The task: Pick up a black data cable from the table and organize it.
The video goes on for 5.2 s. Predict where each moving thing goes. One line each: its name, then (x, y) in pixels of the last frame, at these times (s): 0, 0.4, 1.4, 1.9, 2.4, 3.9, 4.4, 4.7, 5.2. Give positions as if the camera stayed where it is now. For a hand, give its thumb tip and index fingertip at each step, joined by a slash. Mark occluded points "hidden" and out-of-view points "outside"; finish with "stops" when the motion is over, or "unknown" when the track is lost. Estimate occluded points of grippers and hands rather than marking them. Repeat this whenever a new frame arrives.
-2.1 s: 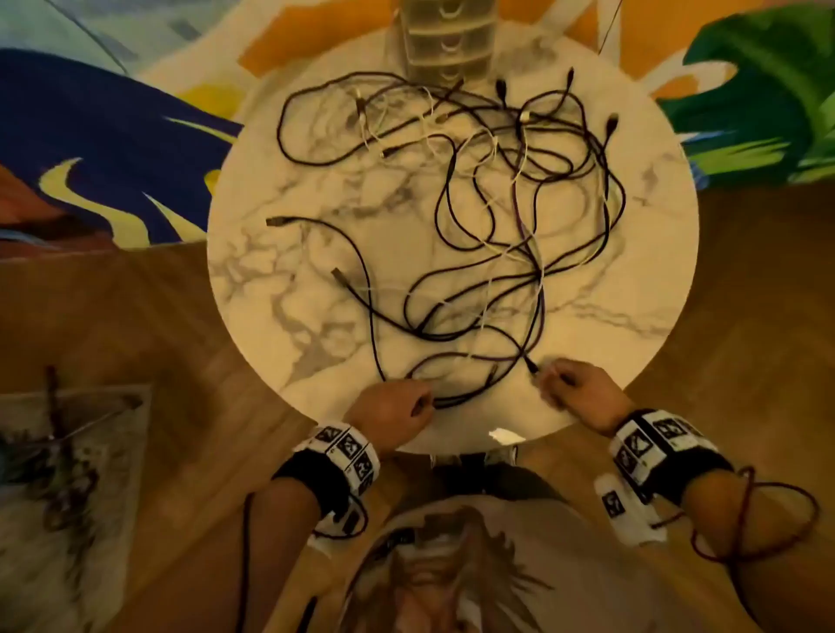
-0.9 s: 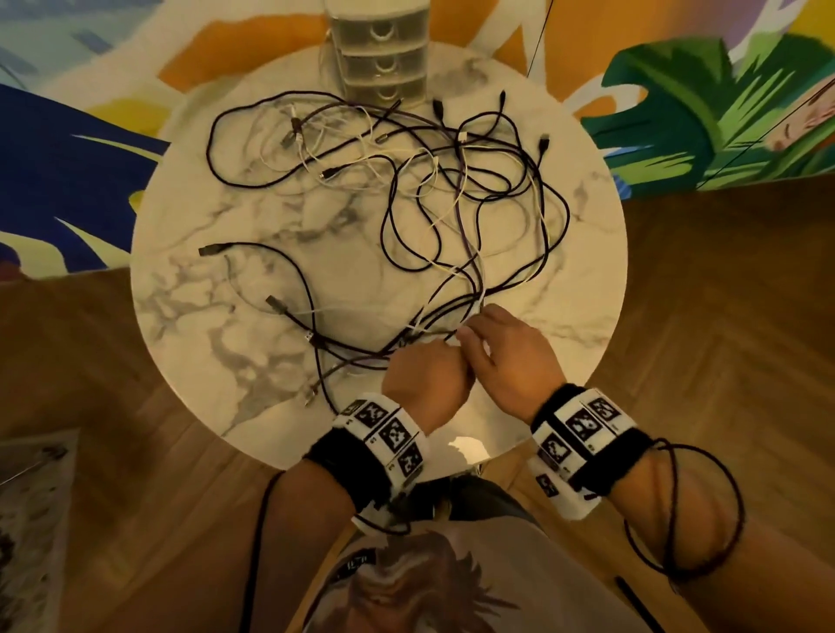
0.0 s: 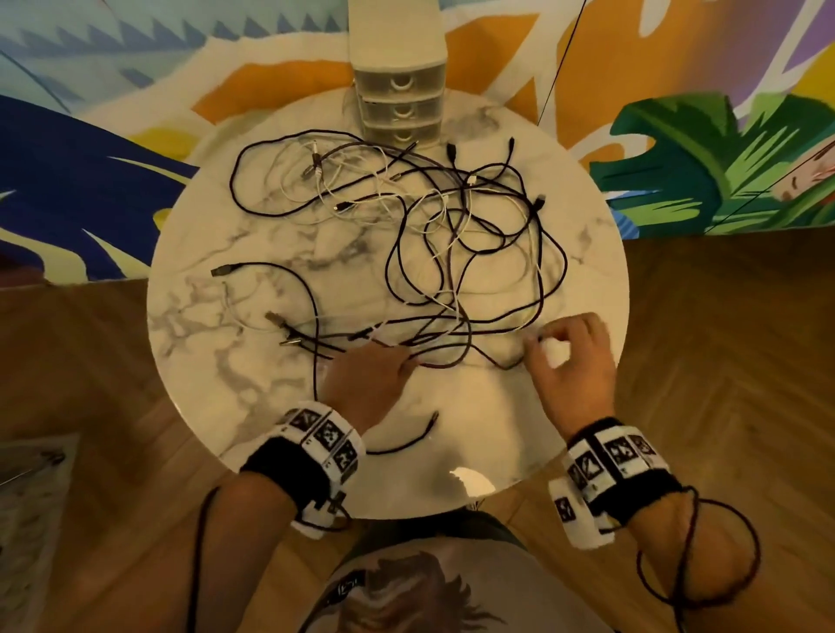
black data cable: (502, 364) (457, 401) (463, 375) (478, 388) (488, 409) (600, 273) (607, 286) (653, 342) (666, 308)
black data cable: (339, 348) (371, 362) stops
left hand: (416, 353)/(404, 360) (450, 393)/(448, 392) (450, 288)/(468, 301) (484, 355)/(480, 360) (466, 324)/(465, 349) (650, 27)/(648, 50) (704, 47)/(693, 70) (749, 260)/(741, 279) (727, 309)/(717, 318)
right hand: (530, 337)/(541, 341) (447, 353)/(438, 388) (471, 395)/(486, 416) (469, 319)/(465, 340) (473, 352)/(483, 376) (627, 457)/(630, 477) (662, 461)/(671, 475) (634, 377)/(647, 342) (632, 318)/(616, 339)

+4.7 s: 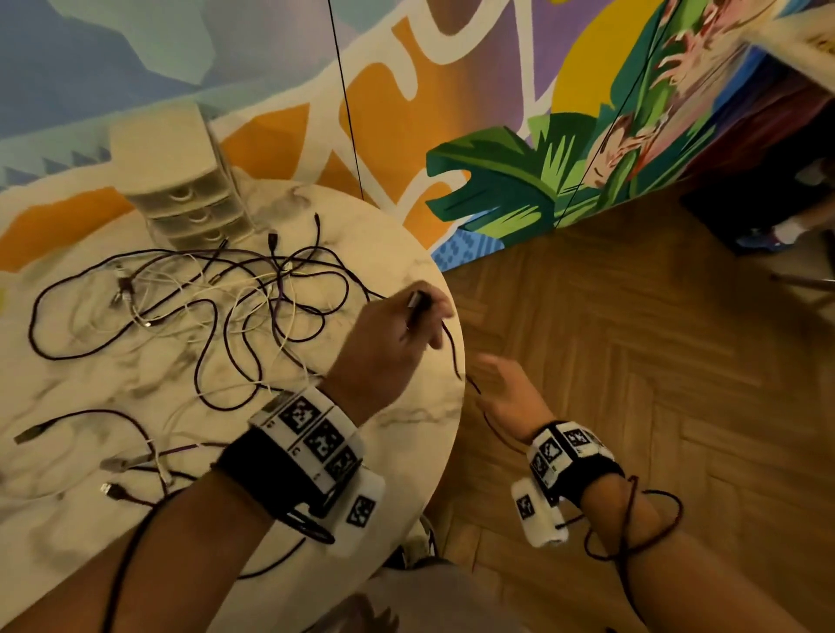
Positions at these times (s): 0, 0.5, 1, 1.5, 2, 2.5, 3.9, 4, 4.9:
black data cable: (459, 369) (441, 343) (422, 355) (355, 394) (333, 443) (404, 396) (410, 375) (435, 354) (428, 386)
black data cable: (157, 457) (157, 457) (157, 457) (158, 517) (137, 526) (269, 452) (310, 422) (336, 432) (399, 378)
left hand: (444, 299)/(449, 314) (454, 341)/(453, 350) (436, 354)/(430, 356) (326, 517)/(304, 515) (326, 464)/(322, 463) (255, 482)/(252, 484) (243, 409)/(240, 413) (282, 468)/(280, 473) (410, 376)/(416, 377)
right hand: (469, 400)/(476, 362) (415, 361)/(413, 383) (404, 369)/(392, 383) (324, 394)/(327, 415) (304, 445)/(327, 485) (377, 365)/(373, 366) (401, 375)/(403, 377) (425, 354)/(431, 361) (395, 403)/(395, 415)

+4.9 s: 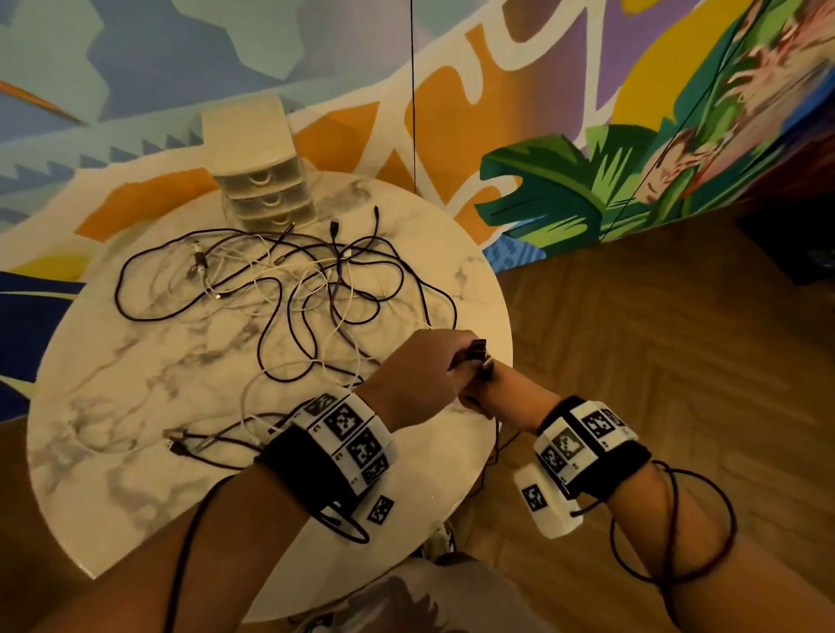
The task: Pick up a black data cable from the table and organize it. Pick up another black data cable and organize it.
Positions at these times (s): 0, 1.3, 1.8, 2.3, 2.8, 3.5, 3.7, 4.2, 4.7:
black data cable: (487, 371) (521, 355) (533, 388) (529, 323) (494, 310) (453, 393) (455, 408) (406, 453) (412, 414)
black data cable: (475, 351) (538, 361) (554, 381) (555, 301) (506, 310) (449, 403) (447, 413) (386, 464) (398, 419)
black data cable: (240, 453) (240, 453) (240, 453) (240, 453) (240, 453) (240, 453) (313, 449) (327, 481) (313, 456)
left hand: (476, 356)/(480, 359) (552, 270)/(541, 321) (630, 266)/(579, 280) (574, 315)/(551, 349) (524, 303)/(503, 290) (469, 395)/(451, 387) (360, 451)/(354, 437) (347, 479)/(348, 461) (274, 464)/(277, 461)
right hand: (453, 384)/(453, 395) (505, 380)/(527, 400) (536, 424)/(545, 440) (493, 355)/(492, 345) (471, 349)/(466, 381) (433, 412)/(430, 422) (427, 409)/(416, 439) (372, 457)/(363, 461) (377, 422)/(390, 445)

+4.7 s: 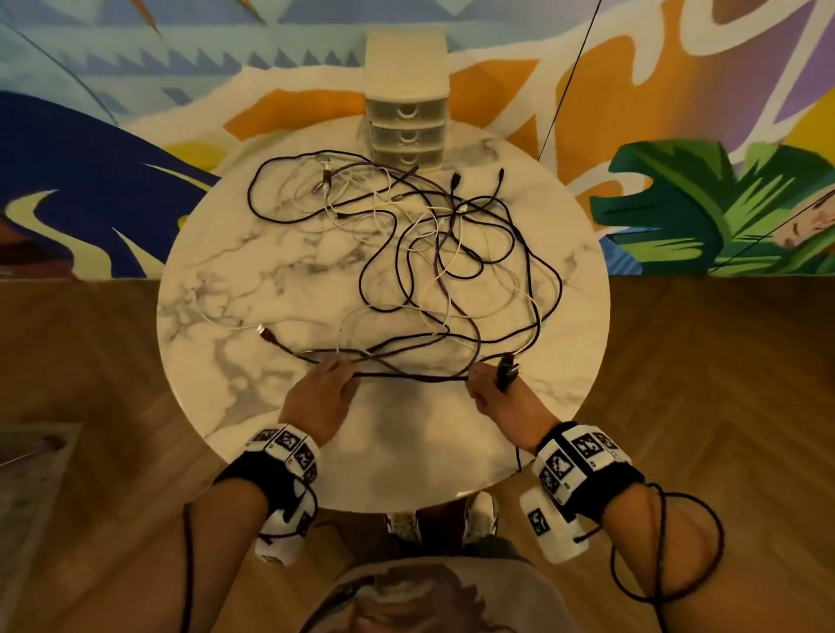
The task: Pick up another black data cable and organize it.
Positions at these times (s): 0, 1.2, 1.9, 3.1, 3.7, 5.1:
black data cable: (506, 373) (547, 341) (666, 300) (592, 343) (571, 350) (681, 274)
black data cable: (508, 369) (552, 337) (675, 296) (593, 337) (572, 345) (686, 270)
black data cable: (411, 378) (515, 411) (524, 368) (533, 368) (516, 360) (531, 282)
left hand: (360, 378)/(359, 377) (538, 328)/(540, 326) (459, 391)/(452, 383) (527, 371)/(532, 373) (502, 363)/(501, 373) (434, 299)/(429, 324)
right hand: (468, 370)/(478, 394) (488, 347)/(497, 378) (625, 264)/(610, 320) (551, 328)/(527, 363) (542, 341)/(514, 357) (659, 242)/(611, 270)

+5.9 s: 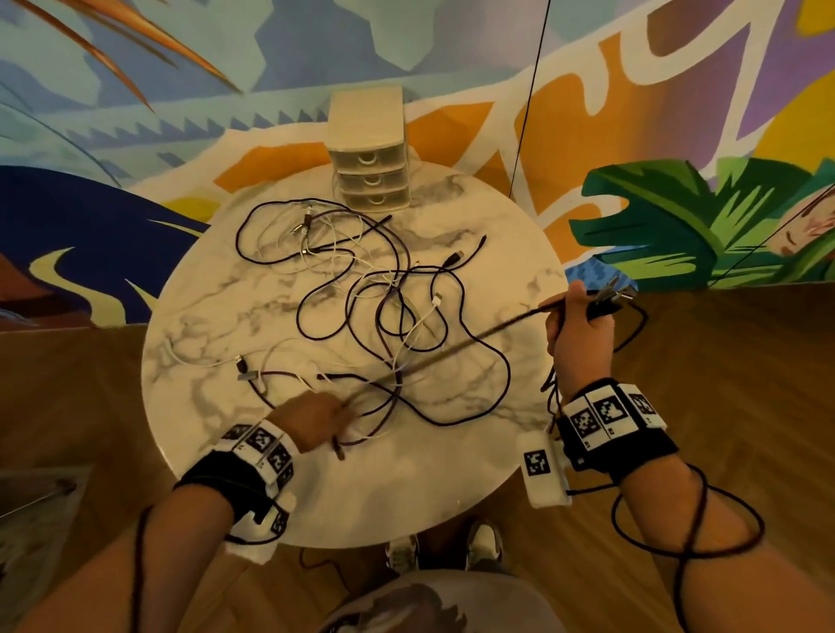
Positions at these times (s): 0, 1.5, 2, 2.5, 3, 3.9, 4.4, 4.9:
black data cable: (600, 308) outside (724, 411) (698, 389) (694, 423) (782, 386) (741, 388) (671, 465)
black data cable: (604, 304) outside (724, 411) (698, 389) (694, 423) (784, 382) (749, 386) (671, 465)
black data cable: (450, 350) (766, 455) (724, 411) (698, 389) (694, 423) (781, 379) (731, 371) (671, 465)
left hand: (358, 407)/(339, 434) (803, 409)/outside outside outside outside (735, 394)/(733, 391) (746, 364)/(748, 360) (731, 379)/(711, 378)
right hand: (579, 280)/(547, 312) outside/(771, 382) (655, 406)/(685, 435) (667, 478)/(664, 494) (681, 491)/(690, 493) (706, 358)/(671, 365) (669, 357)/(666, 384) (642, 382)/(674, 377)

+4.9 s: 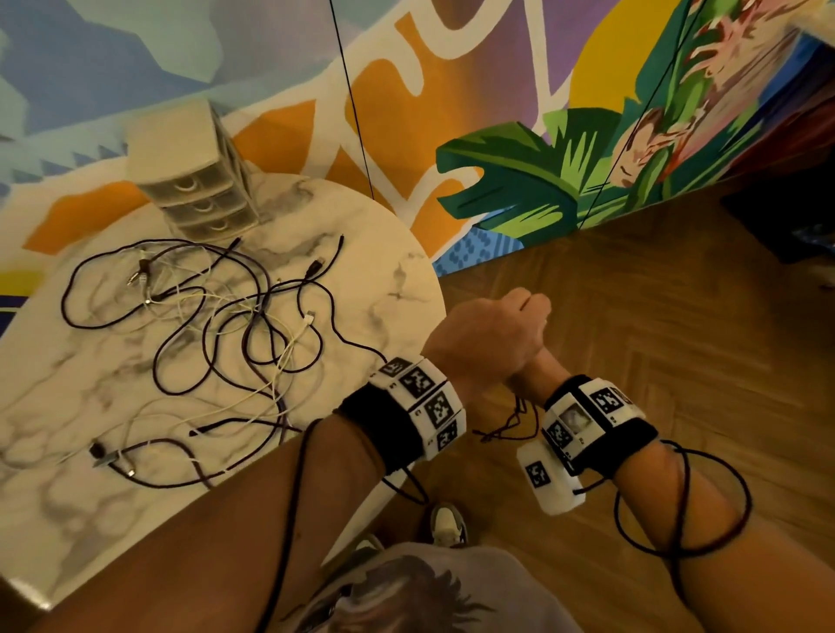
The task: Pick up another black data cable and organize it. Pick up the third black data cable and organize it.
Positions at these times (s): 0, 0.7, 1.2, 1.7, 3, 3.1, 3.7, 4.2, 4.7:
black data cable: (515, 415) (460, 353) (413, 353) (456, 294) (399, 347) (405, 350) (521, 310) (567, 309) (478, 294)
black data cable: (515, 415) (461, 348) (413, 347) (456, 288) (400, 343) (408, 347) (526, 307) (573, 304) (480, 289)
black data cable: (515, 415) (457, 346) (411, 346) (453, 286) (392, 340) (402, 340) (523, 303) (570, 301) (474, 285)
black data cable: (376, 352) (370, 396) (330, 404) (340, 353) (274, 418) (283, 416) (392, 391) (399, 345) (379, 312)
left hand: (539, 321)/(525, 325) (348, 455)/(344, 434) (371, 454)/(366, 446) (276, 425)/(278, 425) (362, 336)/(382, 330) (373, 332)/(394, 326) (428, 402)/(447, 365) (358, 349)/(350, 367) (398, 333)/(395, 339)
right hand: (486, 343)/(500, 333) (424, 350)/(412, 388) (377, 355)/(378, 390) (425, 291)/(408, 302) (356, 354)/(348, 380) (365, 360)/(358, 387) (461, 294)/(424, 321) (512, 276)/(510, 316) (432, 278)/(403, 303)

